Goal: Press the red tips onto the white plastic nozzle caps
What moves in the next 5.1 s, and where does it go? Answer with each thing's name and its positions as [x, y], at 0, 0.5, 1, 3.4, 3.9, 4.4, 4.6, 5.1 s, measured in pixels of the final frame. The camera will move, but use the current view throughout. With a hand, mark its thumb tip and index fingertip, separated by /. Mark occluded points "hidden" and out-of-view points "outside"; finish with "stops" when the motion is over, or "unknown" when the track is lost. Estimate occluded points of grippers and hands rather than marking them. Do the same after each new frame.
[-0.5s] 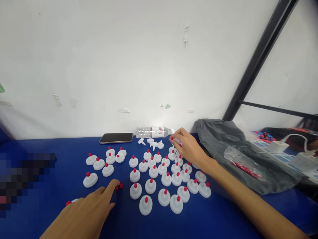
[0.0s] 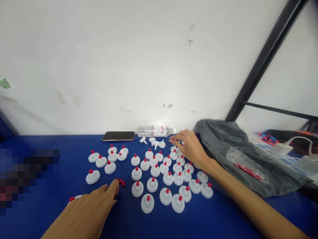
white plastic nozzle cap: hidden [169, 143] [169, 144] [148, 207] [150, 213] [174, 148] [175, 143] [180, 139]
small red tip: hidden hidden hidden hidden hidden [166, 147] [170, 143] [177, 138]
left hand: [102, 199]/[118, 185] [101, 200]/[114, 188] [102, 203]/[112, 191] unknown
right hand: [171, 141]/[170, 140] [174, 141]/[169, 140] [173, 142]/[170, 144] [151, 230]/[143, 228] [146, 238]/outside [172, 147]/[166, 146] [172, 142]/[171, 142] [176, 138]/[174, 138]

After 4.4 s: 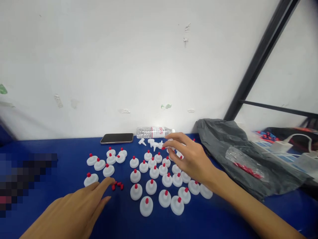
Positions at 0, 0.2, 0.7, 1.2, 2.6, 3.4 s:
white plastic nozzle cap: [171, 149] [173, 144] [179, 140] hidden hidden hidden
small red tip: [163, 148] [168, 144] [175, 138] hidden hidden hidden
left hand: [102, 191]/[112, 182] [106, 200]/[117, 185] [95, 205]/[119, 186] [106, 199]/[119, 191] [130, 191]/[137, 173] [109, 197]/[135, 186]
right hand: [170, 148]/[163, 147] [170, 142]/[169, 143] [175, 139]/[173, 138] [173, 140]/[169, 141] [152, 181]/[142, 186] [149, 193]/[142, 194]

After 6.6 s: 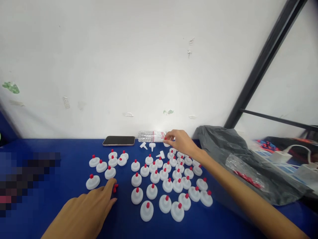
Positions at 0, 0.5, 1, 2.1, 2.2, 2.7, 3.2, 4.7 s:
white plastic nozzle cap: [161, 155] [161, 155] [162, 147] [144, 181] [144, 183] [141, 180] [164, 149] hidden
small red tip: hidden hidden hidden [131, 180] [131, 181] [150, 158] [162, 145] hidden
left hand: [105, 196]/[113, 184] [105, 194]/[113, 182] [109, 193]/[117, 188] [127, 187]/[133, 178] [123, 186]/[133, 185] [120, 194]/[127, 195] [108, 196]/[120, 184] [89, 182]/[95, 178]
right hand: [163, 141]/[165, 139] [163, 149]/[157, 145] [160, 151]/[155, 146] [141, 192]/[139, 186] [141, 194]/[140, 188] [145, 184]/[136, 189] [161, 147]/[162, 147] [154, 148]/[154, 142]

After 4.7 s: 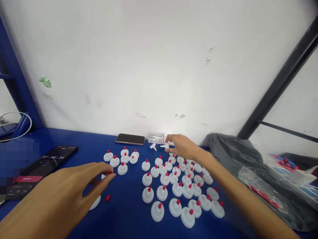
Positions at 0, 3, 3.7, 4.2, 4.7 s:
white plastic nozzle cap: [153, 146] [153, 146] [160, 145] [148, 167] [146, 166]
small red tip: [108, 198] [118, 195] [127, 183] [136, 171] [139, 172]
left hand: [109, 174]/[112, 171] [104, 197]/[113, 188] [103, 200]/[120, 187] [135, 170]/[136, 169] [135, 175]/[133, 170]
right hand: [165, 150]/[164, 144] [162, 147]/[157, 144] [157, 148]/[159, 145] [142, 184]/[141, 164] [141, 184]/[137, 163]

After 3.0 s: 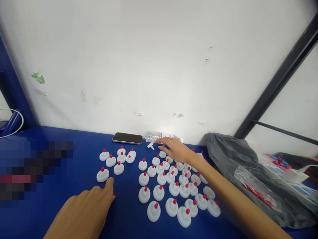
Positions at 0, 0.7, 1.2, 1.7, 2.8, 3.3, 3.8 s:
white plastic nozzle cap: [151, 145] [157, 145] [144, 167] [143, 166] [144, 170] [126, 203] [126, 203]
white nozzle cap with red tip: [87, 202] [87, 202] [87, 202] [87, 202] [87, 202] [99, 199] [109, 197]
small red tip: [114, 195] [123, 183] [133, 171] [135, 172] hidden [127, 196] [127, 196]
left hand: [99, 197]/[109, 188] [97, 201]/[116, 187] [130, 170]/[132, 169] [130, 175]/[129, 170] [75, 201]/[80, 188] unknown
right hand: [159, 146]/[154, 143] [155, 147]/[157, 144] [138, 185]/[137, 164] [137, 184]/[133, 163] [130, 176]/[137, 176] [128, 193]/[125, 178] [198, 134]/[192, 136]

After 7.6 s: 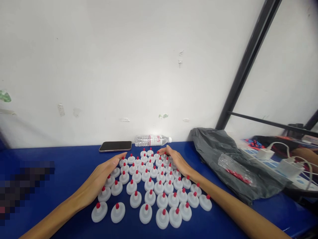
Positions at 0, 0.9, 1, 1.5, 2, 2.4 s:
left hand: [118, 157]/[126, 153] [118, 157]/[126, 154] [118, 157]/[126, 154] [103, 146]/[110, 157] [101, 157]/[98, 178] [102, 157]/[99, 179]

